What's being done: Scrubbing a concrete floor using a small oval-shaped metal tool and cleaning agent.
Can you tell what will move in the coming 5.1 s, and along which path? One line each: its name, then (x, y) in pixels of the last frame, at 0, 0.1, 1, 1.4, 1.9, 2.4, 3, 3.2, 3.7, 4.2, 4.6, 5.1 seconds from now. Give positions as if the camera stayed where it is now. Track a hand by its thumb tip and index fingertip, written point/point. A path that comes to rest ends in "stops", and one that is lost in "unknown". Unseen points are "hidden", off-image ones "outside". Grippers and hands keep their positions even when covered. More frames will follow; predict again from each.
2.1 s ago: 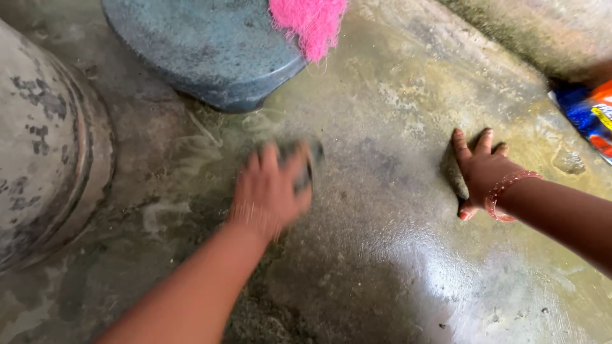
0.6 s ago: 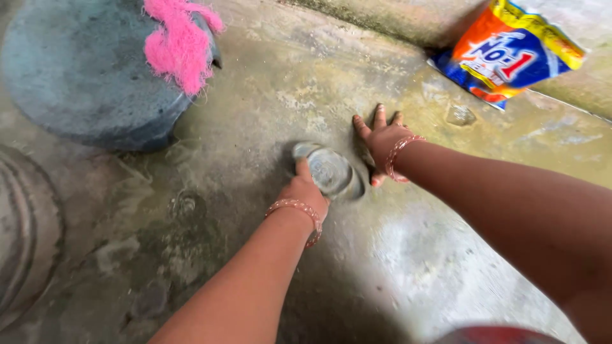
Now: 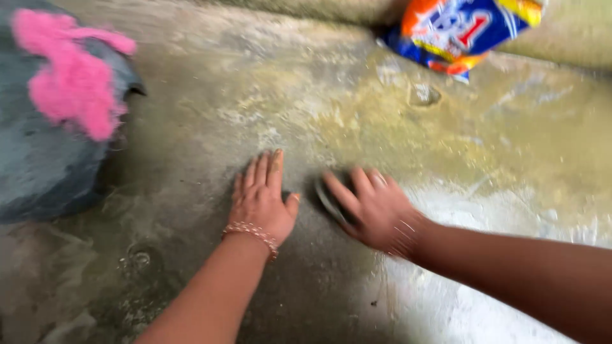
grey oval scrub brush: (342, 204) (385, 286) (413, 184) (498, 202) (581, 244) outside (446, 175) (471, 180) (469, 161) (465, 169) (409, 161) (442, 129)
left hand: (292, 199)/(278, 158) (294, 202)/(282, 159) (355, 188)/(363, 152) (359, 181)/(376, 149) (362, 179)/(378, 148) (363, 181)/(379, 148) (374, 181)/(390, 149) (371, 187)/(388, 149) (372, 191)/(388, 147) (347, 188)/(362, 141) (333, 190)/(352, 137) (335, 193)/(355, 136)
right hand: (340, 232)/(326, 185) (383, 280)/(357, 251) (399, 223)/(412, 181) (457, 218)/(496, 194) (514, 252)/(539, 227) (560, 260)/(605, 242) (440, 199)/(462, 168) (457, 190)/(483, 149) (460, 186)/(477, 146) (444, 182)/(460, 151) (416, 189)/(420, 163) (430, 152)/(446, 114)

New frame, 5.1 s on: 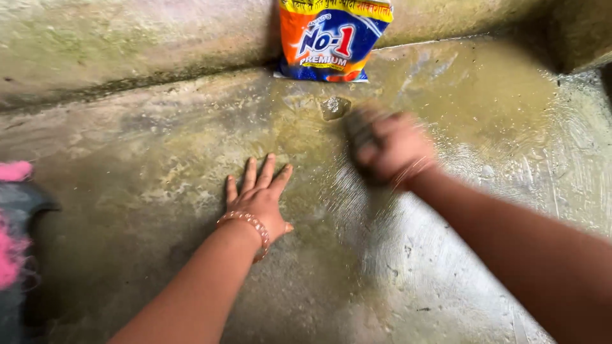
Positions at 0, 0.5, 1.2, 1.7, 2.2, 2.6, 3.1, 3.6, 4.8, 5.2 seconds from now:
grey oval scrub brush: (363, 132) (387, 105) (393, 157) (381, 150) (365, 161) (357, 155) (371, 169) (290, 146) (199, 130) (119, 153)
left hand: (290, 230)/(289, 168) (291, 231)/(288, 166) (288, 226)/(286, 163) (314, 211)/(323, 139) (311, 216)/(320, 144) (310, 215)/(318, 145) (340, 206)/(351, 142) (298, 175)/(266, 132) (231, 145)/(206, 118) (173, 165)/(130, 139)
right hand: (362, 156)/(361, 117) (370, 128)/(383, 100) (403, 170)/(406, 126) (391, 167)/(397, 132) (376, 176)/(372, 130) (367, 179)/(369, 137) (366, 210)/(389, 140) (317, 191)/(322, 104) (328, 182)/(334, 118) (321, 185)/(326, 114)

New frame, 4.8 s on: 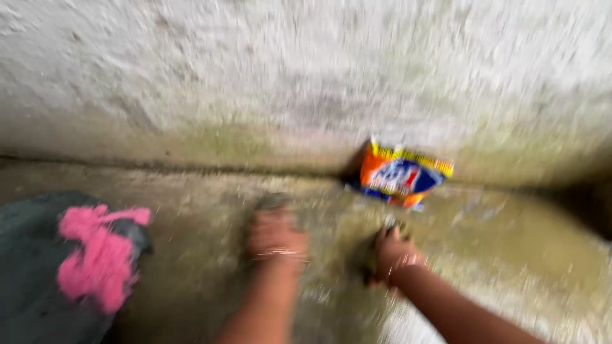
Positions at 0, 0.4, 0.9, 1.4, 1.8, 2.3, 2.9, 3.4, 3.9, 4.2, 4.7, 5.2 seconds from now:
grey oval scrub brush: (274, 212) (214, 217) (179, 260) (192, 237) (229, 206) (235, 195) (202, 207) (205, 212) (216, 225) (336, 258) (339, 300) (328, 266)
left hand: (295, 231)/(281, 204) (249, 236)/(224, 207) (222, 276)/(199, 259) (244, 259)/(225, 234) (255, 229)/(251, 204) (280, 209)/(276, 197) (251, 220)/(237, 191) (240, 226)/(217, 207) (248, 242)/(229, 211) (341, 294)/(328, 244) (342, 328)/(338, 278) (328, 287)/(318, 246)

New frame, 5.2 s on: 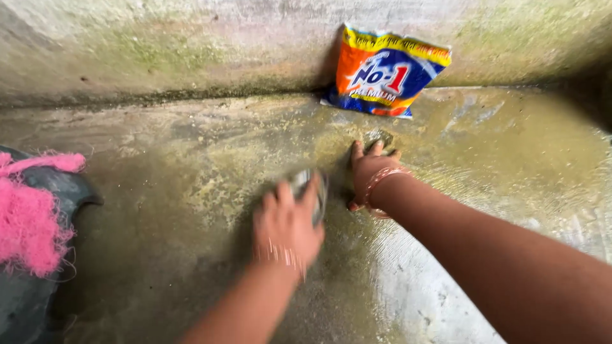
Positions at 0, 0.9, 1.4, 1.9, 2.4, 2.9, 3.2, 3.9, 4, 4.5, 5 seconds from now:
grey oval scrub brush: (305, 198) (266, 201) (285, 195) (279, 205) (287, 191) (316, 191) (193, 168) (330, 201) (308, 184) (257, 190) (269, 196)
left hand: (306, 219)/(291, 178) (285, 225)/(256, 201) (299, 225)/(282, 191) (296, 234)/(269, 201) (303, 226)/(281, 195) (318, 219)/(303, 173) (239, 184)/(198, 160) (324, 229)/(305, 183) (306, 217)/(295, 184) (265, 229)/(251, 200) (282, 226)/(265, 192)

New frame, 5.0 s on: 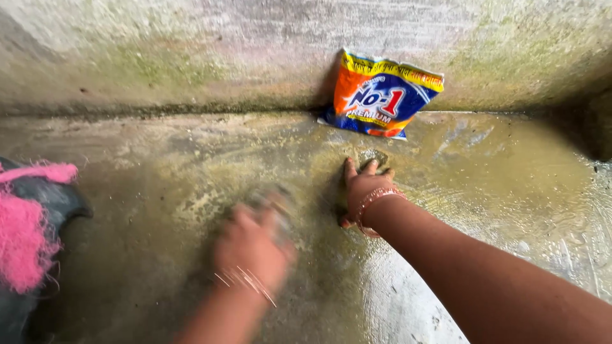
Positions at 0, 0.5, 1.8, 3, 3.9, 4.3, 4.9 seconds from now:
grey oval scrub brush: (269, 210) (270, 202) (287, 193) (312, 197) (305, 178) (313, 169) (205, 139)
left hand: (281, 241)/(265, 207) (278, 235)/(263, 210) (286, 215)/(261, 185) (315, 217)/(301, 173) (302, 197)/(296, 158) (309, 187)/(302, 151) (256, 162)/(234, 138)

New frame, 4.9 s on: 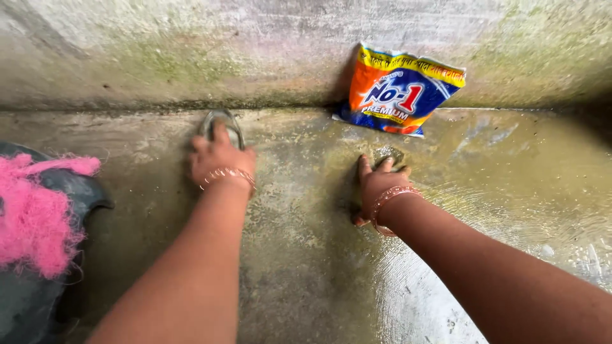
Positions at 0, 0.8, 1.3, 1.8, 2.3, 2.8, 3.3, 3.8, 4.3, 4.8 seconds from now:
grey oval scrub brush: (221, 134) (272, 145) (332, 185) (483, 169) (476, 165) (472, 163) (458, 132) (393, 110) (376, 116) (379, 117)
orange and blue No-1 detergent packet: (400, 92) (400, 92) (400, 92) (400, 92) (394, 90) (248, 93) (206, 99) stops
left hand: (270, 157)/(249, 133) (308, 164)/(280, 136) (307, 218)/(303, 192) (311, 214)/(309, 185) (376, 119)/(352, 99) (230, 112)/(230, 109) (268, 198)/(256, 175) (293, 190)/(289, 165) (341, 190)/(352, 140) (345, 192)/(357, 134)
right hand: (357, 225)/(364, 153) (353, 225)/(364, 153) (334, 220)/(334, 167) (467, 190)/(499, 155) (456, 190)/(479, 151) (452, 188)/(475, 150) (442, 144)/(478, 129) (389, 134)/(401, 95) (390, 142)/(387, 96) (390, 143)/(389, 98)

